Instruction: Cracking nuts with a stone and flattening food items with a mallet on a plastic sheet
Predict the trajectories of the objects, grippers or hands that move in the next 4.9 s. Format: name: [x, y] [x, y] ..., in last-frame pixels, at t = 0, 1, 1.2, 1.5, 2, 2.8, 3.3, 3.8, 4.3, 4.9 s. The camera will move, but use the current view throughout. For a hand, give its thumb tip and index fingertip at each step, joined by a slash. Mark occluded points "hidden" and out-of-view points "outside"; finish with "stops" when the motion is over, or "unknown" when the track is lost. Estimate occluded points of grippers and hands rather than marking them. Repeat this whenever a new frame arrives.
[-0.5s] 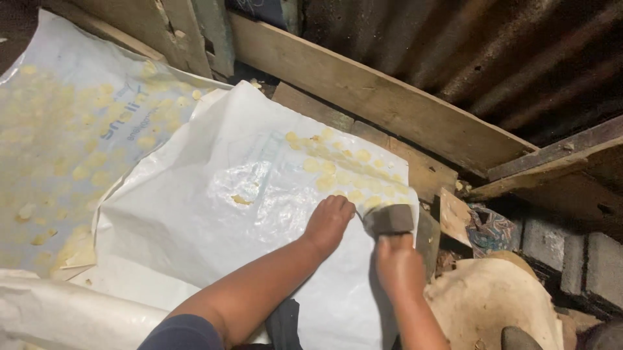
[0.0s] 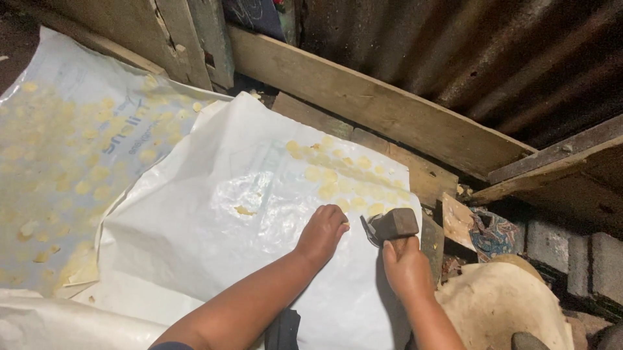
dark square-headed mallet: [394, 225] [391, 220] [411, 198] [393, 210] [379, 219] [412, 187] [371, 207] [471, 195] [368, 189] [457, 160]
small pale nut kernel: hidden hidden hidden hidden hidden hidden [322, 214] [345, 218] hidden hidden
left hand: [347, 227]/[347, 224] [336, 226]/[338, 219] [335, 226]/[334, 220] [349, 223]/[345, 220] [338, 214]/[334, 215] [342, 224]/[341, 219] [318, 216]/[319, 215] [337, 220]/[341, 213] [312, 223]/[316, 215] [326, 213]/[326, 184]
right hand: [392, 244]/[403, 245] [386, 238]/[393, 240] [399, 220]/[418, 221] [386, 232]/[399, 240] [374, 241]/[388, 245] [396, 217]/[405, 214] [368, 232]/[379, 229] [427, 224]/[434, 224] [366, 218]/[379, 221] [405, 191]/[411, 183]

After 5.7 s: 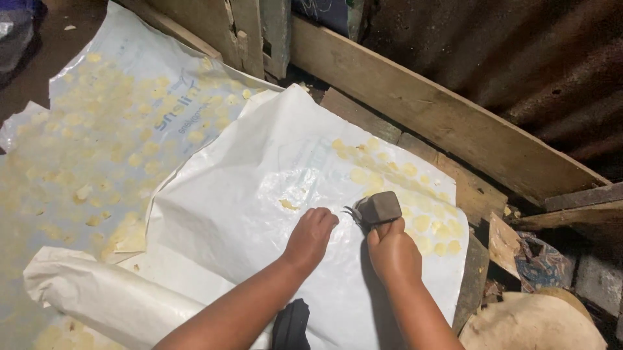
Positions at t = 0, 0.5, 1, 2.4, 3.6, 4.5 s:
dark square-headed mallet: [380, 209] [377, 197] [365, 197] [364, 202] [358, 176] [351, 163]
left hand: [333, 230]/[336, 229] [335, 215]/[343, 202] [330, 227]/[333, 215] [302, 231]/[305, 229] [314, 212]/[318, 200] [315, 217]/[318, 202]
right hand: [377, 235]/[393, 236] [370, 223]/[384, 227] [361, 222]/[377, 222] [362, 225]/[375, 226] [353, 197]/[370, 197] [352, 186]/[359, 191]

